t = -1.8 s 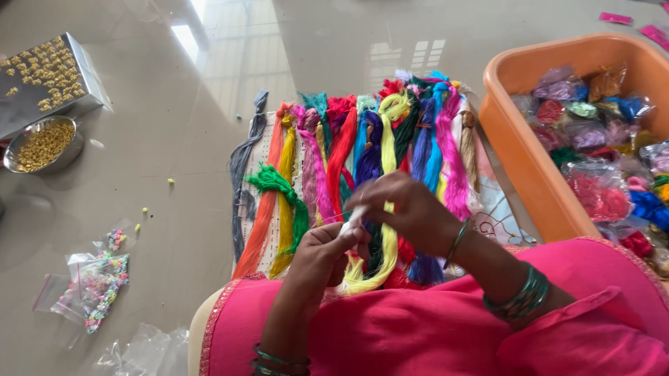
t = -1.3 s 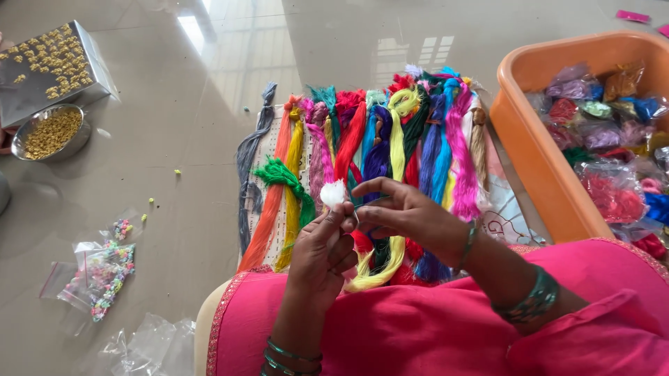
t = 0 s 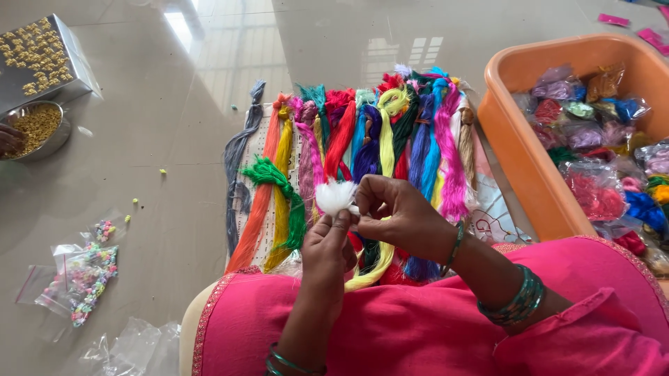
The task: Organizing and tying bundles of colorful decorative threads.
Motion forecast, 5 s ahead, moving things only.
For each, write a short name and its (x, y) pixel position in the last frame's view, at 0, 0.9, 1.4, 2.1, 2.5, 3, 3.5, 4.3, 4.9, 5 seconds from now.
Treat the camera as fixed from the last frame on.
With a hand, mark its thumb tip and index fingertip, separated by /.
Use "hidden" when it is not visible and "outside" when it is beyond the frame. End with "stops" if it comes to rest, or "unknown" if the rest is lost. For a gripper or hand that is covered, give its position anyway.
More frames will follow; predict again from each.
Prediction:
left hand: (341, 212)/(353, 220) (353, 212)/(364, 214) (346, 212)/(357, 214) (344, 212)/(356, 214) (346, 213)/(359, 211) (348, 218)/(361, 220) (353, 219)/(362, 230) stops
right hand: (357, 224)/(365, 214) (368, 199)/(371, 193) (363, 200)/(358, 203) (356, 202)/(353, 204) (349, 216)/(341, 209) (346, 221)/(340, 211) (346, 222)/(342, 211) (347, 216)/(342, 216) stops

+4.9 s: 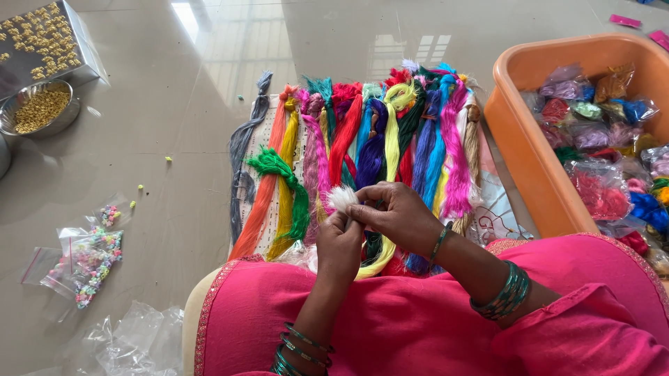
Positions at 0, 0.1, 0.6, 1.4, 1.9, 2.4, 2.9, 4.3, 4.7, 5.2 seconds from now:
white thread bundle: (342, 200) (342, 200) (342, 200) (342, 203) (342, 203) (342, 202) (343, 203) (351, 197) (364, 202) (359, 190)
left hand: (358, 210)/(369, 220) (358, 211)/(369, 220) (357, 211)/(368, 219) (359, 212)/(368, 221) (359, 211)/(368, 222) (360, 211)/(369, 223) (357, 208)/(368, 214) (377, 216)/(363, 217) (378, 213)/(347, 189) (379, 212)/(373, 199)
right hand: (353, 209)/(349, 211) (353, 209)/(349, 209) (350, 209)/(348, 208) (351, 212)/(350, 207) (351, 211)/(351, 206) (351, 211)/(345, 208) (361, 192)/(353, 190) (356, 196)/(353, 198) (365, 189)/(360, 195) (367, 184)/(362, 194)

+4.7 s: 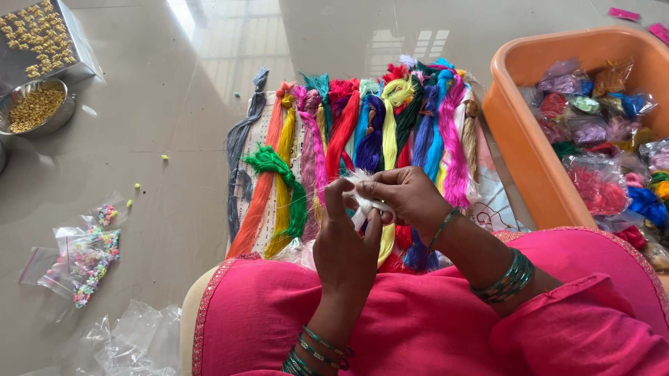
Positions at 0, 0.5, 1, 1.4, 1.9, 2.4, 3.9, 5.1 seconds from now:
white thread bundle: (363, 200) (357, 187) (353, 197) (354, 202) (346, 200) (340, 200) stops
left hand: (376, 211)/(346, 186) (377, 209)/(372, 196) (379, 217)/(371, 217) (364, 208)/(365, 218) (356, 204)/(360, 210) (346, 205)/(346, 210) (352, 211)/(350, 214) (339, 208)/(342, 205)
right hand: (364, 186)/(359, 193) (366, 182)/(360, 191) (361, 191)/(358, 195) (366, 192)/(358, 188) (364, 200)/(360, 206) (355, 206)/(355, 207) (355, 207)/(358, 207) (359, 202)/(360, 197)

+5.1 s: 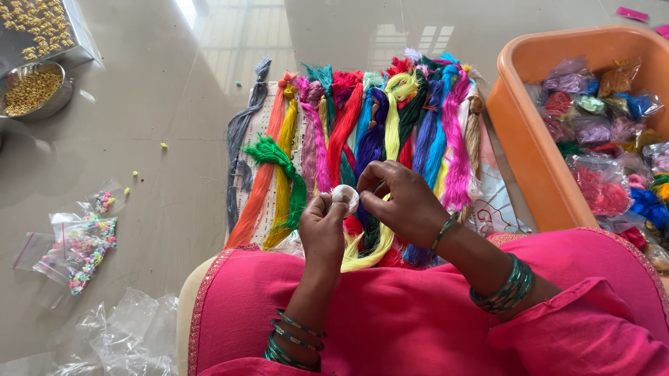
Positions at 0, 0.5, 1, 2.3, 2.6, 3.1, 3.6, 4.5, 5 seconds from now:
white thread bundle: (345, 197) (342, 194) (344, 195) (346, 191) (349, 192) (353, 192) (357, 192) (347, 193) (341, 196)
right hand: (363, 195)/(364, 190) (350, 201)/(348, 200) (351, 198)/(349, 198) (352, 200)/(353, 196) (356, 200)/(357, 198) (359, 196)/(360, 198) (359, 198)/(370, 199) (349, 197)/(352, 192) (345, 198)/(342, 188)

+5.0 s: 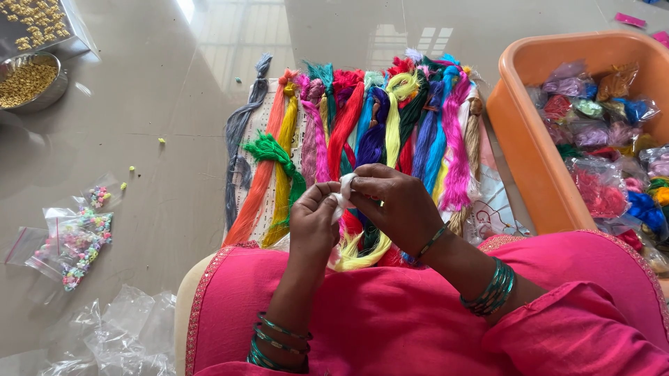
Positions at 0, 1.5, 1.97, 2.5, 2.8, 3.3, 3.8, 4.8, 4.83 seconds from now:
white thread bundle: (344, 194) (350, 218) (346, 213) (357, 192) (352, 192) (356, 193) (358, 197) (366, 207) (366, 208)
left hand: (334, 193)/(341, 189) (346, 215)/(354, 204) (341, 205)/(346, 198) (345, 193)/(354, 184) (352, 207)/(354, 189) (355, 207)/(357, 193) (357, 208)/(361, 195) (359, 208)/(357, 208) (358, 207)/(356, 207)
right hand: (349, 196)/(346, 186) (357, 219)/(351, 210) (351, 217)/(357, 212) (376, 174)/(369, 186) (379, 174)/(385, 195) (389, 168)/(379, 186) (375, 173)/(357, 170) (379, 183)/(369, 180) (379, 182)/(369, 179)

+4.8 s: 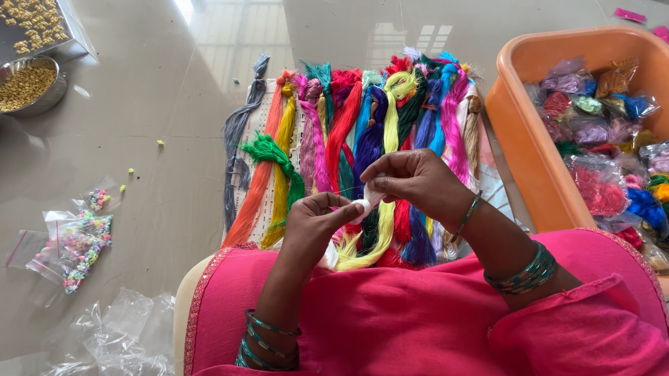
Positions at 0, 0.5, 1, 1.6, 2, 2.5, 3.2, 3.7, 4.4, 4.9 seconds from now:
white thread bundle: (363, 207) (358, 199) (360, 193) (365, 204) (364, 199) (358, 201) (361, 197) (364, 191) stops
left hand: (355, 206)/(353, 206) (348, 205)/(352, 207) (355, 204)/(360, 201) (365, 210)/(370, 211) (352, 207)/(362, 209) (329, 188)/(349, 198) (346, 193)/(359, 204) stops
right hand: (375, 181)/(365, 178) (377, 173)/(368, 169) (374, 178)/(367, 176) (363, 187)/(351, 185) (360, 217)/(342, 200) (365, 203)/(357, 194) (369, 194)/(361, 186) (365, 197)/(356, 188) (360, 194)/(354, 189) (357, 195)/(351, 192)

